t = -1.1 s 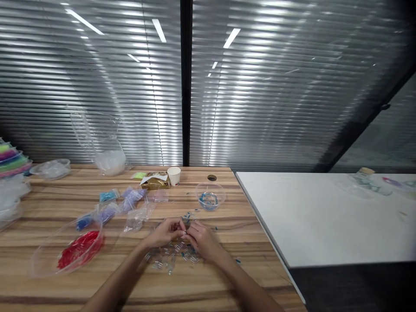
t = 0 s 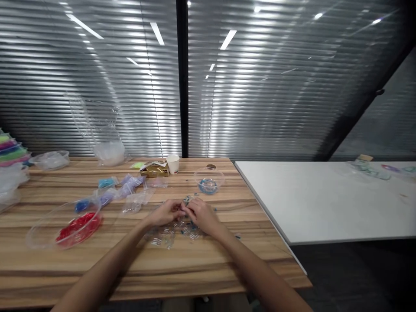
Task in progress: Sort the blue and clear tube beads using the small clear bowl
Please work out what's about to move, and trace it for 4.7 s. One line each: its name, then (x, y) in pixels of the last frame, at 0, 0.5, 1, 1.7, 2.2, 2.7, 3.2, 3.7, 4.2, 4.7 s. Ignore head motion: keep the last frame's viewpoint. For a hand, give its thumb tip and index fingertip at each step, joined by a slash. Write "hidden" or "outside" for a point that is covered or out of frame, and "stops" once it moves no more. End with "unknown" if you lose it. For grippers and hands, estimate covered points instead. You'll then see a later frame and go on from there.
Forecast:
left hand: (188, 213)/(183, 215) (184, 206)/(187, 208) (184, 205)/(186, 208) (184, 210)/(188, 213) (185, 207)/(188, 209) (186, 209)/(190, 207) (185, 208)/(190, 204) (188, 203)/(188, 199) (189, 204)/(188, 206) (190, 205)/(189, 208)

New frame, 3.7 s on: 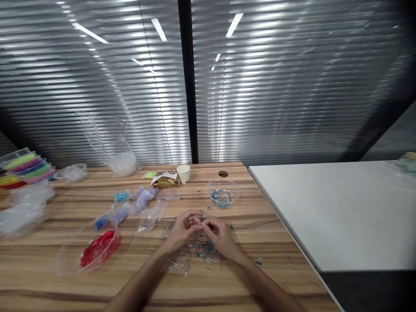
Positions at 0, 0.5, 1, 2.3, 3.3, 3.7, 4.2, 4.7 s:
left hand: (204, 227)/(204, 218) (205, 227)/(203, 227) (207, 231)/(205, 230) (203, 224)/(205, 229) (195, 224)/(203, 227) (186, 219)/(195, 211) (188, 223)/(200, 216) (191, 209)/(189, 207)
right hand: (203, 225)/(203, 234) (201, 226)/(205, 235) (201, 226)/(207, 236) (205, 224)/(207, 228) (201, 227)/(199, 221) (207, 224)/(204, 217) (244, 194)/(244, 194) (241, 195)/(238, 195)

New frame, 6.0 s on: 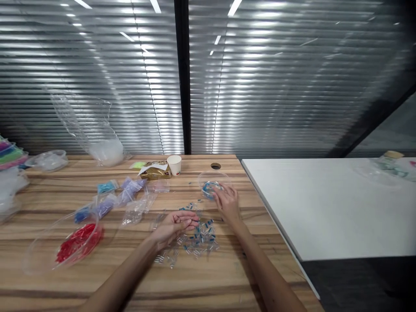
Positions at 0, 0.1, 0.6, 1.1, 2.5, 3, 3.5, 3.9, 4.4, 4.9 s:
small clear plastic bowl: (214, 185) (214, 186) (215, 193) (219, 200) (218, 197) (212, 196) (214, 205) (216, 206) (221, 205) (215, 203)
blue tube bead: (246, 254) (246, 254) (246, 254) (246, 254) (246, 254) (246, 254) (246, 254) (246, 254) (246, 254) (239, 243)
left hand: (193, 224)/(195, 217) (193, 225)/(194, 218) (187, 211)/(187, 207) (186, 221)/(191, 223) (187, 224)/(191, 227) (190, 223)/(194, 225) (191, 222)/(194, 224) (199, 206)/(200, 209) (233, 220)/(229, 220) (256, 255)/(255, 257)
right hand: (214, 194)/(211, 191) (210, 196)/(209, 193) (210, 202)/(213, 204) (210, 208)/(208, 209) (207, 204)/(205, 201) (208, 211)/(209, 209) (218, 216)/(217, 210) (223, 208)/(219, 204) (235, 200)/(230, 195) (234, 200)/(227, 194)

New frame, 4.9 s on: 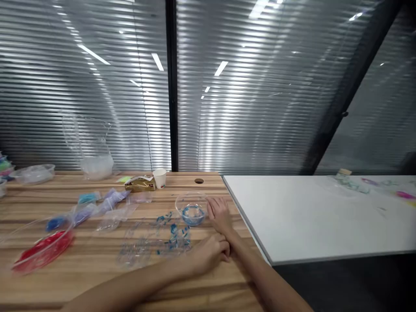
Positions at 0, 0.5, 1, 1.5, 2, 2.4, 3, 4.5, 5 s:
small clear plastic bowl: (193, 209) (192, 206) (189, 198) (185, 211) (187, 209) (188, 205) stops
blue tube bead: (212, 239) (202, 223) (191, 205) hidden hidden hidden hidden hidden hidden
left hand: (229, 257)/(227, 259) (206, 232)/(212, 237) (199, 201)/(199, 202) (186, 193)/(185, 193) (177, 210)/(180, 212) (167, 233)/(170, 236) (165, 217)/(167, 221) (155, 216)/(164, 216) (158, 214)/(164, 214)
right hand: (209, 203)/(204, 198) (207, 204)/(201, 200) (205, 206)/(198, 201) (200, 212)/(196, 215) (202, 211)/(197, 212) (203, 209)/(197, 204) (201, 211)/(196, 206) (200, 213)/(195, 210) (200, 214)/(194, 211)

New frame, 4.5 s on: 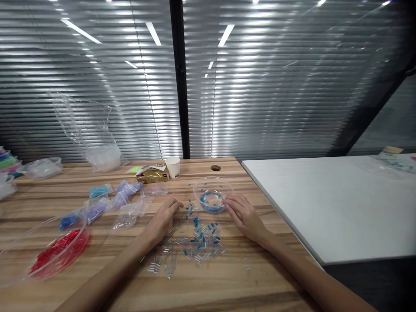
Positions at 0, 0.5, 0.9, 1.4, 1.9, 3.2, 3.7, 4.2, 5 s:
left hand: (174, 210)/(183, 209) (176, 208)/(183, 208) (177, 208)/(184, 209) (179, 210)/(186, 210) (179, 212)/(187, 211) (181, 215)/(187, 217) (181, 213)/(186, 217) (180, 208)/(183, 206) (177, 201)/(177, 202)
right hand: (229, 207)/(221, 204) (228, 208)/(221, 205) (227, 209)/(220, 207) (225, 211)/(218, 210) (226, 212)/(218, 211) (223, 216)/(216, 217) (223, 217)/(216, 216) (223, 216)/(216, 215) (219, 224)/(215, 219)

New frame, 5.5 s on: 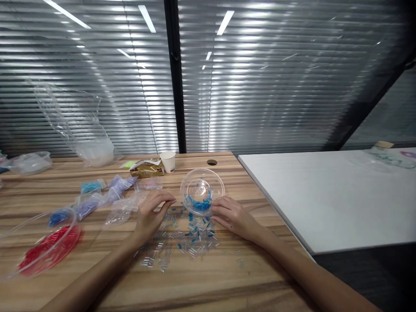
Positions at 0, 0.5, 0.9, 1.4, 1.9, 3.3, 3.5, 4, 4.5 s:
left hand: (172, 199)/(175, 202) (174, 204)/(178, 206) (176, 206)/(180, 208) (178, 208)/(182, 209) (180, 211)/(184, 212) (183, 214)/(188, 216) stops

